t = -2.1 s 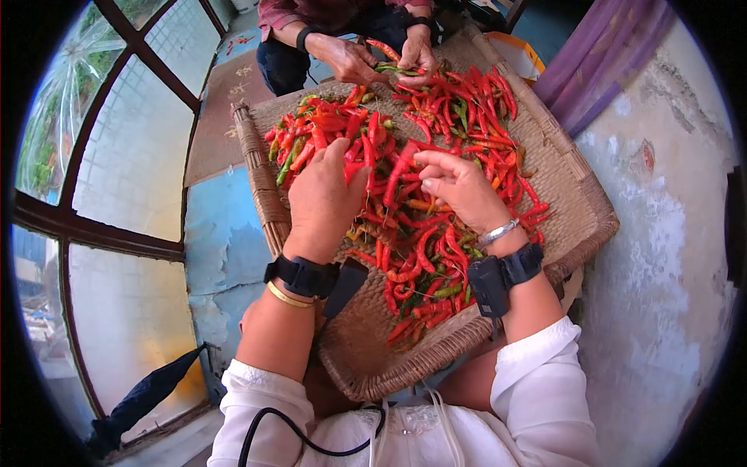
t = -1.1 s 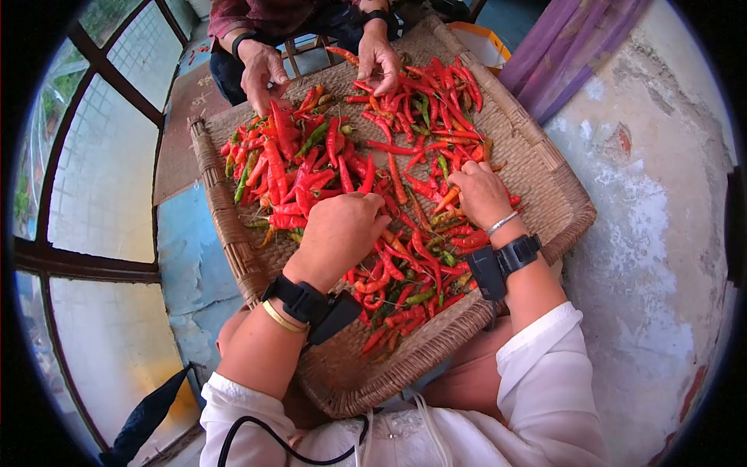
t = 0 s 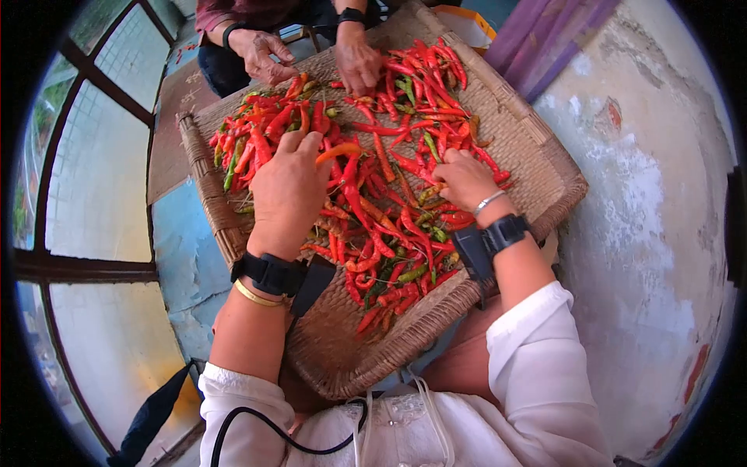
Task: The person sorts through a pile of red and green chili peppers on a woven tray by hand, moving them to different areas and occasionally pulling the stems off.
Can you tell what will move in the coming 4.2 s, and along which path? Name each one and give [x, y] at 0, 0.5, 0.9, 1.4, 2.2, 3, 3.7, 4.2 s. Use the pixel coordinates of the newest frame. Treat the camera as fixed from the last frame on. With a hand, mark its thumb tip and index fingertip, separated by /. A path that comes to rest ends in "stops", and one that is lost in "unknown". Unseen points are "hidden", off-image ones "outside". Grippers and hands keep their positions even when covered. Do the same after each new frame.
yellow-green chili pepper: hidden [400, 157] [383, 147] [347, 137] [319, 151] stops
long red chili pepper: hidden hidden hidden hidden [367, 155] [309, 145] stops
small green chili pepper: hidden hidden hidden hidden hidden [431, 139] [416, 143] [407, 177]
left hand: [328, 162]/[317, 146] [393, 195]/[389, 190] [371, 181]/[368, 176] [364, 180]/[354, 159] [328, 165]/[320, 153] [395, 184]/[394, 181] [392, 179]/[386, 161] [397, 190]/[391, 162]
right hand: [445, 187]/[440, 178] [385, 170]/[391, 164] [408, 154]/[414, 159] [430, 167]/[428, 169] [426, 155]/[429, 153] [427, 166]/[435, 158] [428, 155]/[424, 141] [420, 175]/[409, 170]

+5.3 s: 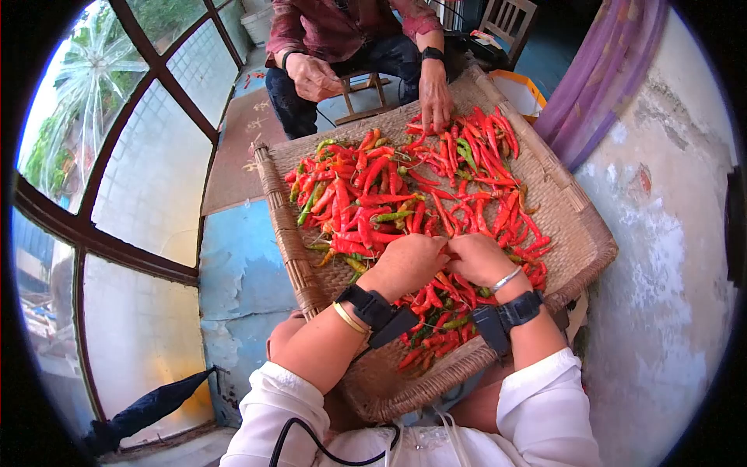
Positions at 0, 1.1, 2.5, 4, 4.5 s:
red chili pepper: hidden hidden hidden [455, 242] [446, 225]
left hand: [443, 257]/[435, 252] [439, 237]/[432, 200] [437, 245]/[436, 226] [456, 256]/[450, 237] [439, 243]/[427, 236]
right hand: [449, 262]/[452, 255] [450, 231]/[456, 226] [485, 225]/[495, 225] [462, 236]/[456, 232] [483, 233]/[487, 215]

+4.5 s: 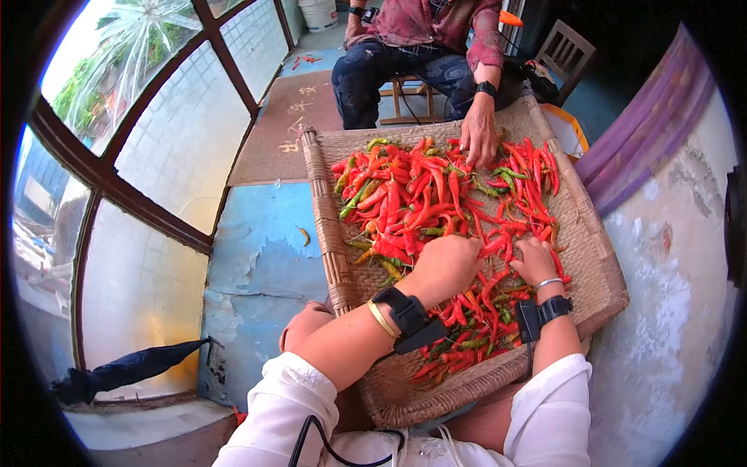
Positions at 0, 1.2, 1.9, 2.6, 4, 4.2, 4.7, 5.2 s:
bunch of red and green chili peppers: [526, 170] [530, 176] [519, 197] stops
left hand: [482, 264]/[472, 254] [448, 234]/[437, 224] [451, 243]/[440, 232] [480, 284]/[486, 257] [436, 284]/[438, 280] [434, 278]/[435, 278] [451, 278]/[447, 277] [462, 288]/[459, 281]
right hand: [514, 261]/[521, 244] [526, 210]/[545, 187] [506, 234]/[513, 222] [492, 279]/[506, 277] [477, 320]/[475, 301] [479, 312]/[481, 303] [488, 274]/[490, 269] [498, 264]/[505, 262]

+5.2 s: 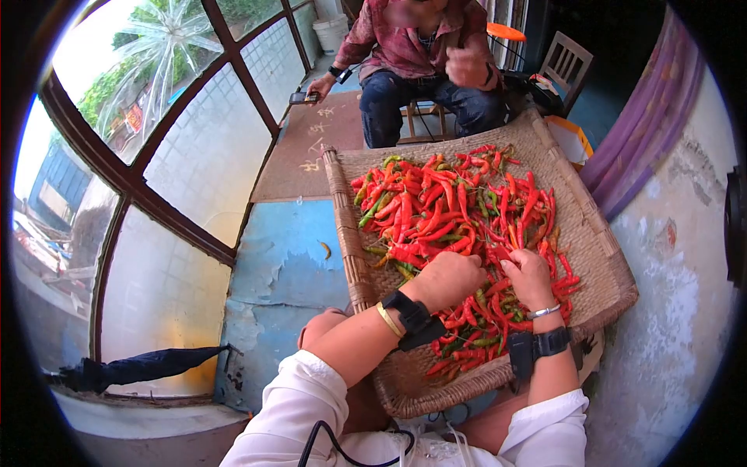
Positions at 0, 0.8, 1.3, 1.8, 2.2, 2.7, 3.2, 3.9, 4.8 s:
small red chili pepper: hidden [490, 261] [483, 259] [466, 226] [465, 228] hidden hidden hidden hidden
left hand: [470, 285]/[467, 280] [490, 268]/[482, 268] [490, 266]/[481, 264] [475, 233]/[473, 234] [461, 226]/[453, 209] [469, 286]/[469, 270] [470, 290]/[474, 267] [477, 248]/[467, 242] [482, 274]/[482, 252]
right hand: [503, 263]/[509, 261] [488, 275]/[499, 274] [490, 274]/[495, 271] [490, 288]/[495, 279] [504, 290]/[508, 273] [527, 268]/[536, 243] [525, 268]/[532, 259] [529, 247]/[527, 248] [509, 256]/[516, 259]

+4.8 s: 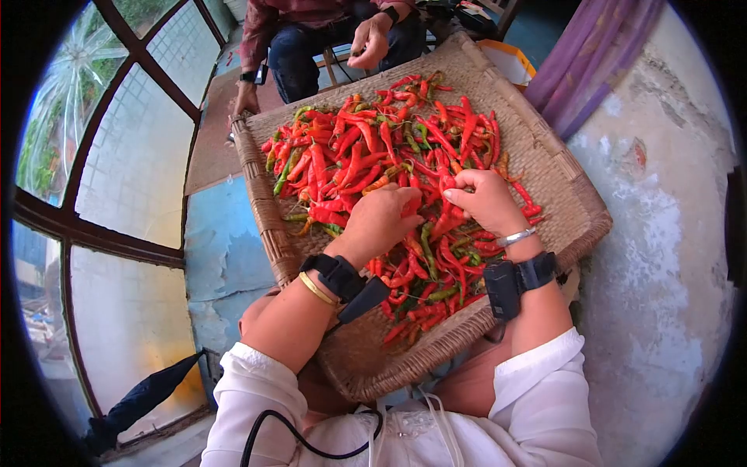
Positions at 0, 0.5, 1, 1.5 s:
thick red chili pepper: [411, 203] [432, 209] [413, 196] hidden
stubby red chili pepper: [448, 187] [483, 181] [463, 186] [442, 191]
left hand: [418, 222]/[414, 195] [425, 232]/[417, 229] [414, 218]/[408, 188] [422, 216]/[418, 209]
right hand: [448, 195]/[458, 197] [488, 172]/[481, 181] [447, 255]/[450, 253] [434, 197]/[432, 202]

